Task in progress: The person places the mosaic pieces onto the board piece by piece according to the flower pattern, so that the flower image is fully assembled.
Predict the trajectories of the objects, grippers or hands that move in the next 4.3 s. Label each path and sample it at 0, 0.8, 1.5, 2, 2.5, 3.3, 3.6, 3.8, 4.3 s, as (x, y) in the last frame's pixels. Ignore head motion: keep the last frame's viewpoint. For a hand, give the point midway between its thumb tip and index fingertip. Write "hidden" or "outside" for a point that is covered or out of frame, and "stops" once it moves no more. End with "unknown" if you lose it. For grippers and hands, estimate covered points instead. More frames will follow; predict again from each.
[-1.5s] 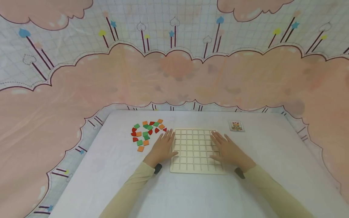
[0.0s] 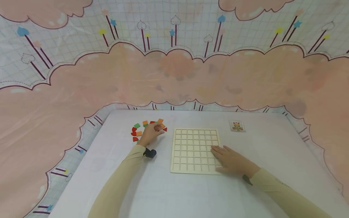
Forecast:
red triangle mosaic piece: (165, 129) (165, 129) (168, 131) (168, 131) (168, 131) (170, 131) (169, 131) (170, 130) (176, 128)
left hand: (160, 128) (164, 130) (165, 131) (165, 132) (166, 131) (166, 131) (166, 131) (167, 131) (173, 129)

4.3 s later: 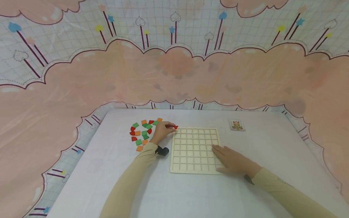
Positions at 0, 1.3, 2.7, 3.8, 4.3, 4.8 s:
red triangle mosaic piece: (176, 127) (193, 130) (196, 135) stops
left hand: (172, 128) (190, 131) (191, 134) (190, 133) (178, 131) (160, 124)

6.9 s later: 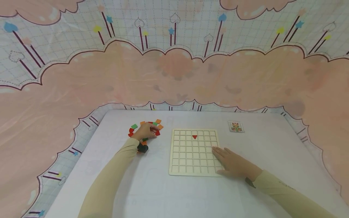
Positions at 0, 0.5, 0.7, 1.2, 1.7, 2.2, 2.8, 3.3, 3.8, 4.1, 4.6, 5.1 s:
red quarter-circle mosaic piece: (158, 133) (159, 135) (160, 134) (160, 135) (161, 134) (161, 134) (168, 131) (182, 131) (195, 134) (198, 135) (200, 137) (200, 137)
left hand: (155, 134) (156, 135) (156, 135) (157, 135) (157, 135) (158, 135) (165, 132) (179, 132) (191, 135) (195, 136) stops

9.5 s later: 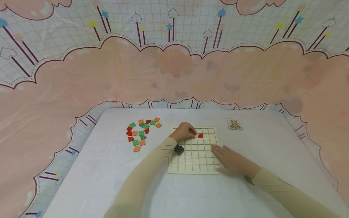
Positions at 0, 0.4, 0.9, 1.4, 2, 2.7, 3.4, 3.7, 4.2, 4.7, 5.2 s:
red quarter-circle mosaic piece: (147, 131) (147, 131) (147, 131) (147, 131) (147, 131) (147, 131) (149, 131) (153, 132) stops
left hand: (192, 135) (192, 135) (189, 134) (177, 130) (151, 125) (143, 131) (146, 132) (150, 133) stops

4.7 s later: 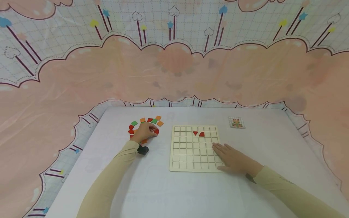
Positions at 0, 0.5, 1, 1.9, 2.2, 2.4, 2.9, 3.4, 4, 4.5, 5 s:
red quarter-circle mosaic piece: (156, 131) (156, 132) (157, 131) (175, 130) (183, 131) (186, 132) (188, 133) stops
left hand: (154, 133) (154, 133) (154, 133) (172, 131) (180, 132) (183, 133) stops

